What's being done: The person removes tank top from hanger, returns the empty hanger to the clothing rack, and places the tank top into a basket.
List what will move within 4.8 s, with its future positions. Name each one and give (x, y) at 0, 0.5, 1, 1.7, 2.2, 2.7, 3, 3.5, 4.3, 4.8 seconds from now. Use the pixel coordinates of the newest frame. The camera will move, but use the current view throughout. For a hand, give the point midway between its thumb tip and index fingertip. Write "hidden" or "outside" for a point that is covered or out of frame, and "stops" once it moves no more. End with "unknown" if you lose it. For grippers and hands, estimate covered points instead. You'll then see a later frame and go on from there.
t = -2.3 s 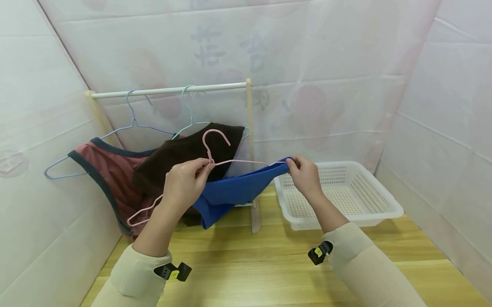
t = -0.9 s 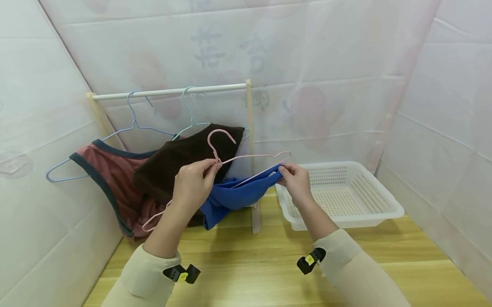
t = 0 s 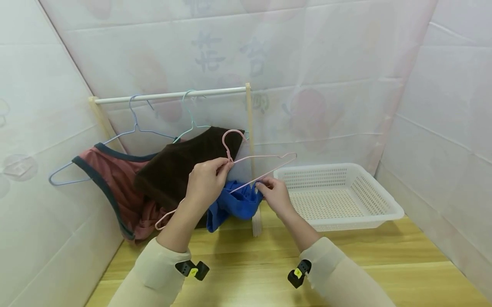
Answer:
blue tank top: (234, 203) (233, 204) (238, 206) (236, 215) (236, 217) (236, 218) (235, 219) (234, 222) (239, 215) (238, 217)
pink hanger: (231, 177) (233, 175) (235, 172) (243, 171) (245, 172) (246, 172) (246, 172) (249, 172) (256, 167) (256, 158)
left hand: (234, 166) (236, 162) (238, 159) (246, 158) (248, 158) (248, 159) (247, 161) (252, 161) (257, 152) (256, 140)
right hand: (259, 184) (251, 190) (248, 185) (231, 187) (229, 190) (229, 192) (226, 195) (222, 198) (218, 220) (220, 225)

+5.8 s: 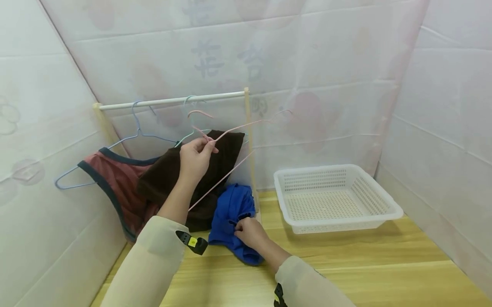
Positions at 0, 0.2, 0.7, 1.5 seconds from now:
pink hanger: (221, 160) (207, 160) (179, 155) (185, 153)
left hand: (216, 142) (201, 142) (164, 138) (178, 134)

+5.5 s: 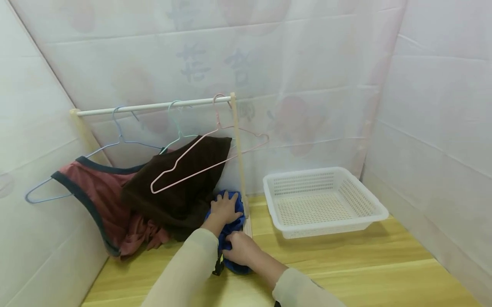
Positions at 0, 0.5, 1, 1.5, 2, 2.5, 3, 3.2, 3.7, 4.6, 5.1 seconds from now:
blue tank top: (230, 229) (229, 230) (227, 227) (229, 222) (228, 214) (232, 211) (237, 201) (240, 199) (250, 194) (263, 177) (263, 179)
left hand: (243, 205) (244, 211) (240, 207) (238, 202) (237, 196) (242, 196) (243, 187) (247, 184) (256, 176) (249, 197) (249, 182)
right hand: (226, 250) (227, 252) (228, 250) (234, 223) (235, 205) (240, 194) (244, 179) (247, 177) (255, 173) (273, 159) (275, 161)

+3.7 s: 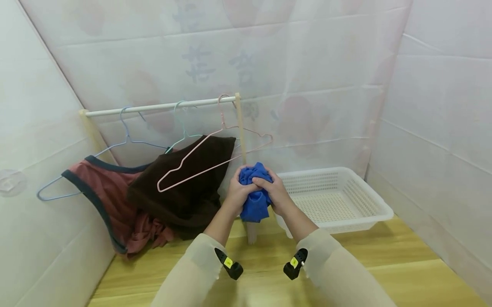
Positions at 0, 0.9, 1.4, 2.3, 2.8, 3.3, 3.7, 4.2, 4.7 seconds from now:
blue tank top: (254, 193) (267, 177) (267, 178) (273, 180) (285, 176) (292, 181) (289, 190) (288, 196) (290, 197)
left hand: (260, 176) (253, 196) (253, 181) (270, 168) (279, 166) (295, 186) (298, 200) stops
right hand: (259, 173) (277, 159) (278, 160) (281, 164) (289, 168) (297, 174) (294, 182) (286, 189) (286, 195)

